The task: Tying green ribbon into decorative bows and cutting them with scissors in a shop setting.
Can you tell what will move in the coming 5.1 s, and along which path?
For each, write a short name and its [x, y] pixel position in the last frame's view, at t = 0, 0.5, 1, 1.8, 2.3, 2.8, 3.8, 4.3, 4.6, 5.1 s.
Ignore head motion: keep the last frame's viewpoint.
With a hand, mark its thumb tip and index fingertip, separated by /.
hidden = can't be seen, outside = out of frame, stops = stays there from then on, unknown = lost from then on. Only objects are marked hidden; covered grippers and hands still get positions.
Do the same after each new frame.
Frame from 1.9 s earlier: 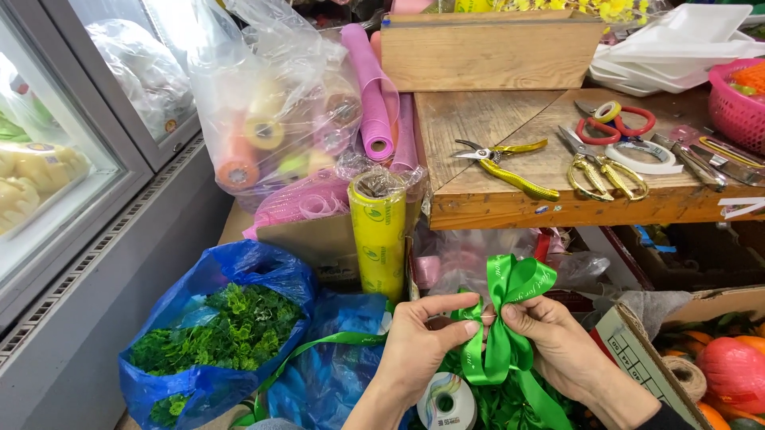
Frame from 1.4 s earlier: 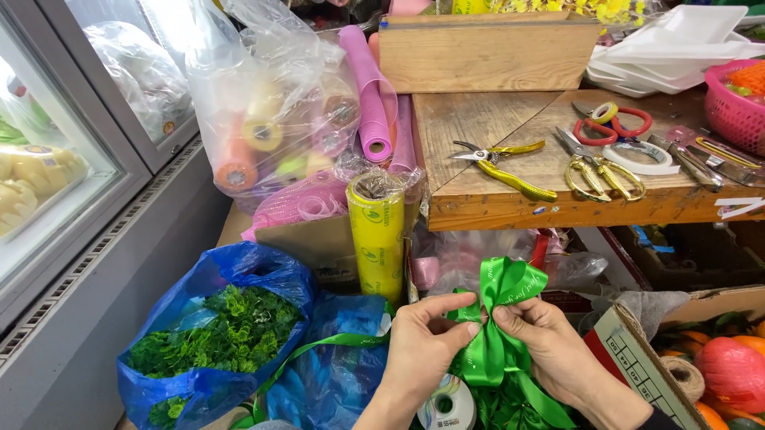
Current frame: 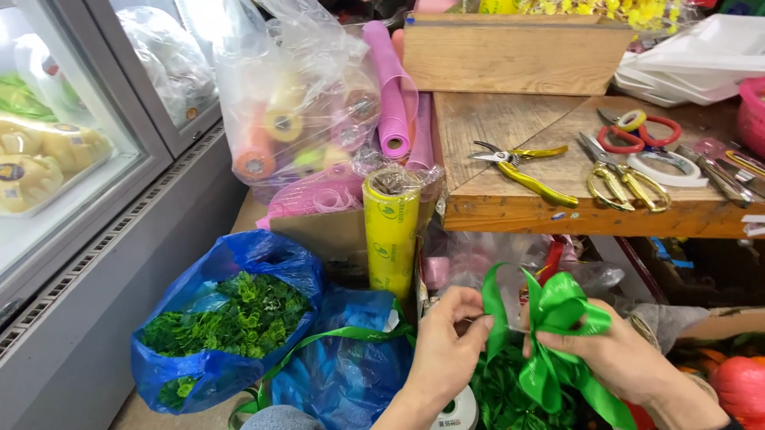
green satin ribbon bow: [552, 334] [539, 328] [535, 324] [524, 317] [736, 261] [606, 296] [465, 395] [480, 370] [437, 418] [498, 330]
white ribbon spool: [458, 411] [458, 411] [458, 411] [458, 411] [458, 411] [458, 411] [448, 350] [452, 361] [455, 372] [455, 372]
left hand: [491, 319]/[485, 312] [493, 335]/[505, 310] [495, 335]/[504, 301] [501, 341]/[495, 284] [510, 363]/[516, 342] [528, 365]/[530, 350] [452, 309]/[434, 295] [511, 341]/[522, 364] [541, 367]/[537, 399] [447, 287]/[451, 284]
right hand: [534, 335]/[522, 327] [526, 328]/[525, 332] [519, 325]/[511, 316] [510, 319]/[501, 298] [712, 244]/[722, 241] [585, 283]/[578, 285] [483, 421]/[458, 398] [481, 414]/[482, 402] unknown

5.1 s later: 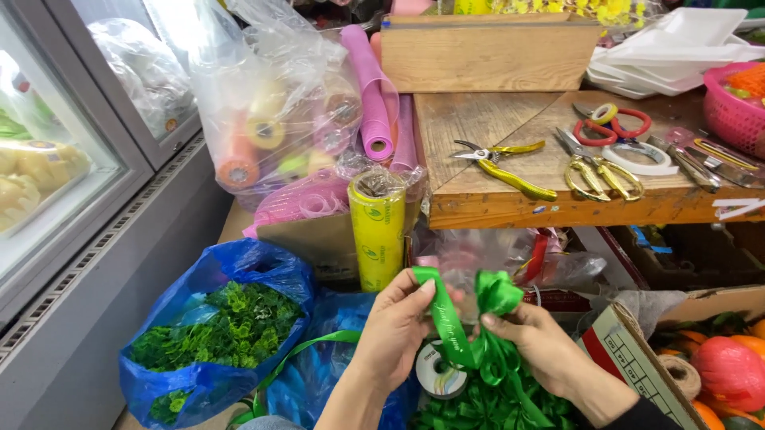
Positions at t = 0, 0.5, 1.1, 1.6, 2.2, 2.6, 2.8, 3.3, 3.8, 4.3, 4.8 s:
green satin ribbon bow: [488, 325] [500, 320] [503, 317] [492, 318] [510, 320] [537, 333] [539, 328] [508, 313] [496, 327] [448, 310] [428, 294]
left hand: [436, 286]/[439, 283] [463, 317]/[461, 299] [475, 327]/[473, 299] [468, 328]/[475, 298] [469, 335]/[476, 290] [465, 325]/[476, 318] [458, 324]/[470, 307] [494, 320]/[486, 312] [490, 328]/[478, 325] [446, 308]/[436, 305] [423, 289]/[413, 290]
right hand: [481, 327]/[479, 332] [492, 314]/[482, 311] [499, 311]/[485, 302] [483, 319]/[476, 313] [496, 320]/[490, 308] [521, 342]/[501, 332] [519, 332]/[510, 319] [491, 314]/[486, 306] [492, 317]/[493, 319] [498, 307]/[491, 297] [499, 266]/[506, 282]

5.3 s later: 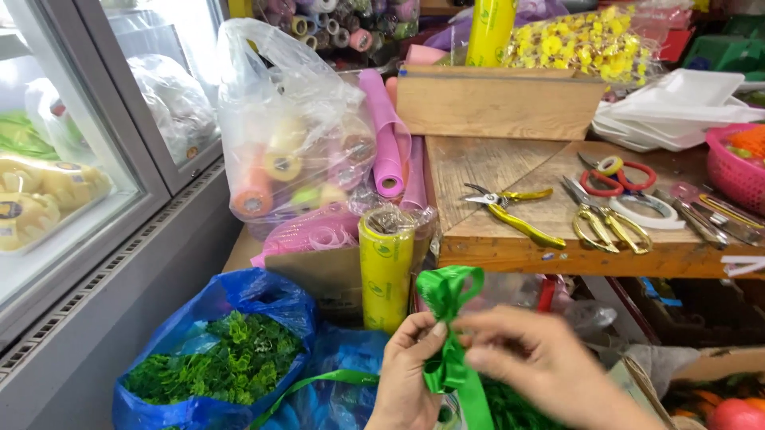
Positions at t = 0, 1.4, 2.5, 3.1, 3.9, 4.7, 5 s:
green satin ribbon bow: [448, 327] [400, 316] [414, 326] [460, 346] [458, 343] [483, 354] [470, 351]
yellow-handled pruning shears: [507, 207] [502, 332] [504, 208] stops
gold twist tie: hidden hidden hidden [482, 335] [473, 339] [497, 341] [506, 341]
left hand: [444, 325]/[433, 322] [397, 312]/[388, 314] [410, 320]/[400, 324] [455, 342]/[447, 342] [453, 336]/[444, 342] [461, 364]/[469, 352] [464, 343]/[464, 328]
right hand: [473, 338]/[474, 331] [532, 337]/[523, 321] [527, 351]/[530, 365] [505, 336]/[500, 343] [496, 343]/[487, 346] [479, 377]/[467, 363] [512, 341]/[496, 333]

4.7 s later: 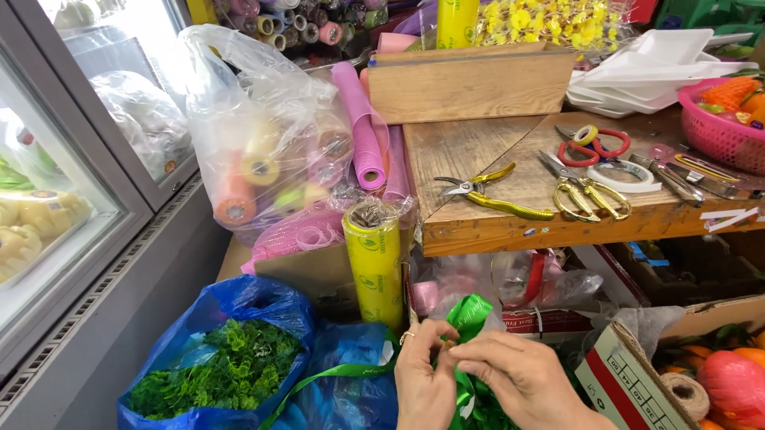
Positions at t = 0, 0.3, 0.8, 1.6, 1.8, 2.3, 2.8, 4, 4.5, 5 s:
green satin ribbon bow: [469, 340] [458, 339] [456, 332] [474, 347] [481, 349] [482, 364] [485, 369] [476, 332] [478, 332] [484, 332]
gold twist tie: [483, 326] [492, 325] [479, 327] [491, 320] [494, 309] [490, 319] [489, 307] [477, 337] [495, 359] [505, 360]
left hand: [450, 352]/[456, 340] [451, 332]/[451, 316] [444, 323]/[446, 310] [466, 335]/[465, 321] [477, 343]/[480, 321] [490, 359]/[486, 337] [484, 355]/[484, 335] [474, 342]/[474, 336] [474, 346]/[474, 340] [475, 352]/[479, 349]
right hand: [465, 364]/[452, 352] [497, 325]/[482, 318] [488, 340]/[490, 295] [484, 341]/[483, 342] [491, 333]/[493, 339] [490, 338]/[496, 347] [487, 323]/[490, 334] [480, 348]/[477, 330] [490, 333]/[488, 328] [488, 338]/[503, 345]

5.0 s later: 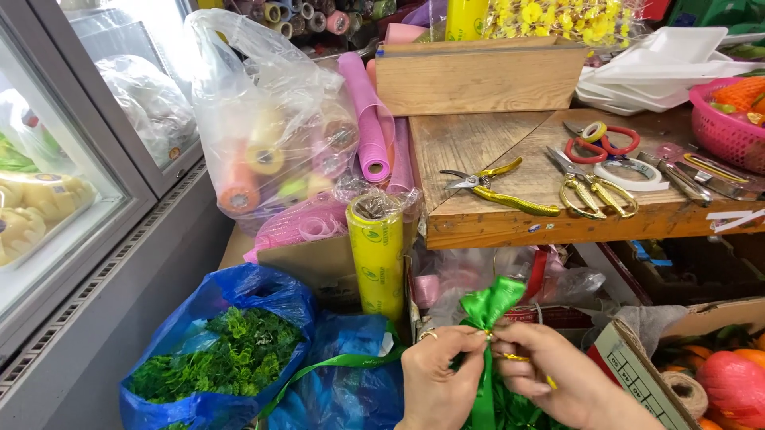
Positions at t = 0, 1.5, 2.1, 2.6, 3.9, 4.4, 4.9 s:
green satin ribbon bow: [488, 325] [481, 330] [442, 321] [430, 314] [489, 335] [495, 323] [497, 340]
gold twist tie: [508, 354] [486, 348] [450, 325] [444, 302] hidden [471, 263] [479, 279]
left hand: [478, 345]/[483, 341] [471, 344]/[469, 338] [440, 325]/[433, 323] [431, 312]/[418, 308] [491, 331]/[448, 298] [493, 337]/[464, 326] [498, 345]/[493, 334]
right hand: [491, 331]/[505, 339] [521, 309]/[527, 304] [518, 292]/[516, 294] [475, 202]/[482, 200] [495, 309]/[493, 302] [498, 298]/[503, 302] [489, 317]/[485, 313]

